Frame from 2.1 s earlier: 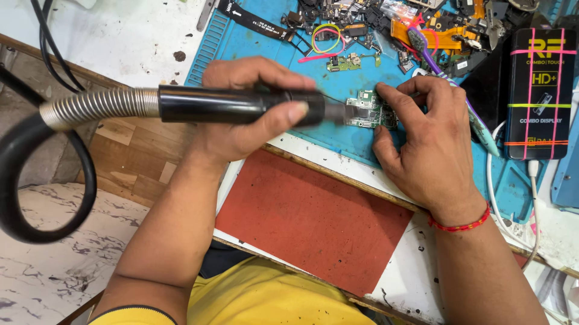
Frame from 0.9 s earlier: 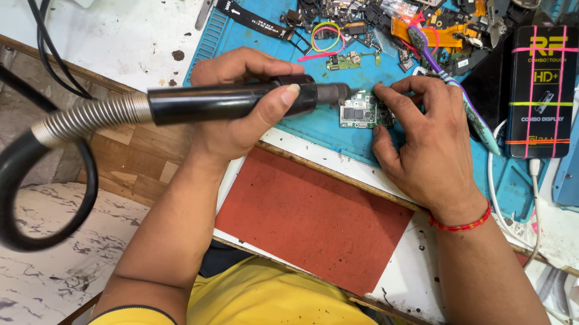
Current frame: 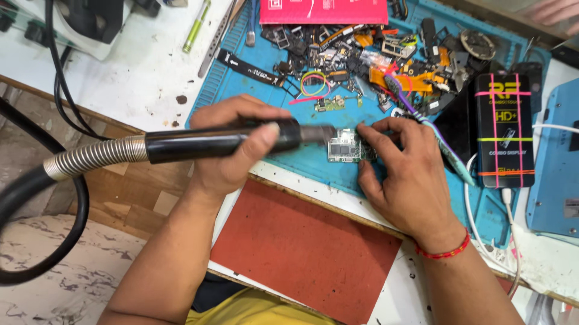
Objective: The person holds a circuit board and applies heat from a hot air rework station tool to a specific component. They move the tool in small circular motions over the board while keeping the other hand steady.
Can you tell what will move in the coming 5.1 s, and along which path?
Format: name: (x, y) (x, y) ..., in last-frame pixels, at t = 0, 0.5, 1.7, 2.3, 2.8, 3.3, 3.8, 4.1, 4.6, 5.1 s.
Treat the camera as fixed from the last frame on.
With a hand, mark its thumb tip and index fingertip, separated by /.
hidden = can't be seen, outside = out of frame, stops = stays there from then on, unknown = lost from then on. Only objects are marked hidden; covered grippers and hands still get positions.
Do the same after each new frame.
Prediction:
black hot air gun handpiece: (224, 141) (234, 144) (243, 157) (224, 150) (227, 155) (231, 150) (232, 143) (234, 154) (233, 153) (227, 146)
left hand: (272, 134)/(276, 121) (282, 136)/(286, 122) (289, 161)/(294, 137) (269, 148)/(276, 142) (272, 146)/(276, 139) (278, 142)/(280, 128) (278, 136)/(279, 124) (279, 145)/(277, 134) (278, 137)/(279, 126) (274, 140)/(277, 130)
right hand: (364, 165)/(361, 129) (365, 170)/(363, 131) (359, 170)/(375, 116) (353, 173)/(362, 134) (362, 172)/(363, 133) (363, 172)/(362, 133) stops

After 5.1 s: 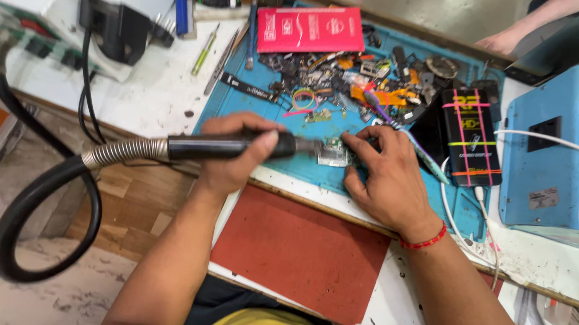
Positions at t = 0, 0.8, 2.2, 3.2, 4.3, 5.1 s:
left hand: (272, 140)/(275, 134) (277, 145)/(278, 136) (278, 146)/(280, 134) (275, 139)/(276, 128) (274, 131)/(276, 121) (281, 154)/(282, 137)

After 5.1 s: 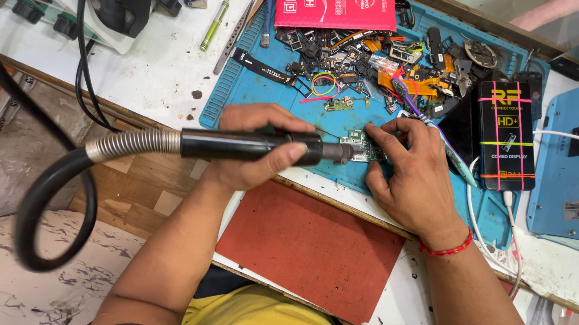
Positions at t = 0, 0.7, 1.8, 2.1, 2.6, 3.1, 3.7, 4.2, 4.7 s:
black hot air gun handpiece: (252, 146) (249, 136) (249, 140) (247, 131) (246, 132) (241, 130) (246, 143) (252, 141) (247, 135)
left hand: (301, 151)/(302, 131) (299, 137)/(300, 123) (297, 134)/(299, 121) (296, 130)/(296, 118) (296, 130)/(298, 120) (292, 129)/(295, 119) (294, 133)/(297, 121) (300, 139)/(300, 123) (298, 137)/(300, 122)

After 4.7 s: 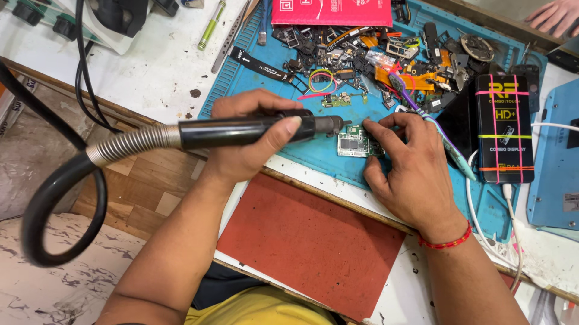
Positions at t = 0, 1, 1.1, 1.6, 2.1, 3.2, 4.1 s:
black hot air gun handpiece: (247, 131) (246, 129) (256, 149) (250, 148) (253, 138) (251, 145) (250, 139)
left hand: (297, 132)/(299, 118) (297, 131)/(297, 117) (300, 142)/(300, 125) (296, 139)/(297, 124) (301, 145)/(305, 124) (293, 133)/(296, 123) (294, 127)/(294, 114)
right hand: (374, 161)/(368, 125) (374, 161)/(369, 123) (374, 162)/(370, 123) (372, 163)/(370, 121) (363, 164)/(378, 105) (366, 164)/(364, 126) (366, 165)/(363, 127)

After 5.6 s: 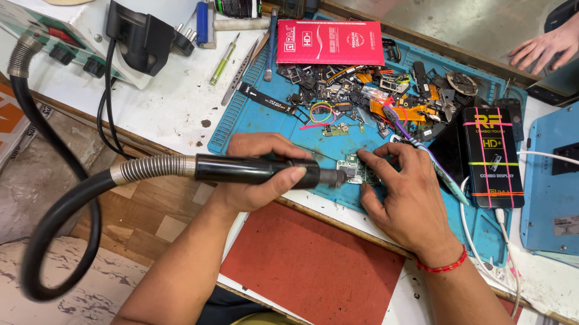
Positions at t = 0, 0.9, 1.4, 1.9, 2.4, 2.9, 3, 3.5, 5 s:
black hot air gun handpiece: (257, 171) (254, 166) (253, 166) (243, 154) (272, 139) (268, 148) (263, 161) (248, 163) (253, 175)
green phone circuit board: (356, 171) (356, 172) (356, 173) (358, 181) (352, 184) (359, 186) (359, 184) (356, 181) (353, 182)
left hand: (299, 166)/(301, 154) (294, 158)/(296, 147) (295, 164)/(295, 153) (285, 147)/(298, 146) (312, 137)/(309, 146) (307, 147)/(313, 150) (301, 156)/(308, 156) (287, 157)/(295, 151) (288, 172)/(294, 163)
right hand: (366, 188)/(362, 153) (366, 189)/(363, 154) (366, 190)/(362, 156) (365, 197)/(363, 163) (360, 204)/(366, 168) (364, 203)/(369, 169) (364, 203)/(370, 168) (357, 201)/(369, 166) (366, 205)/(365, 170)

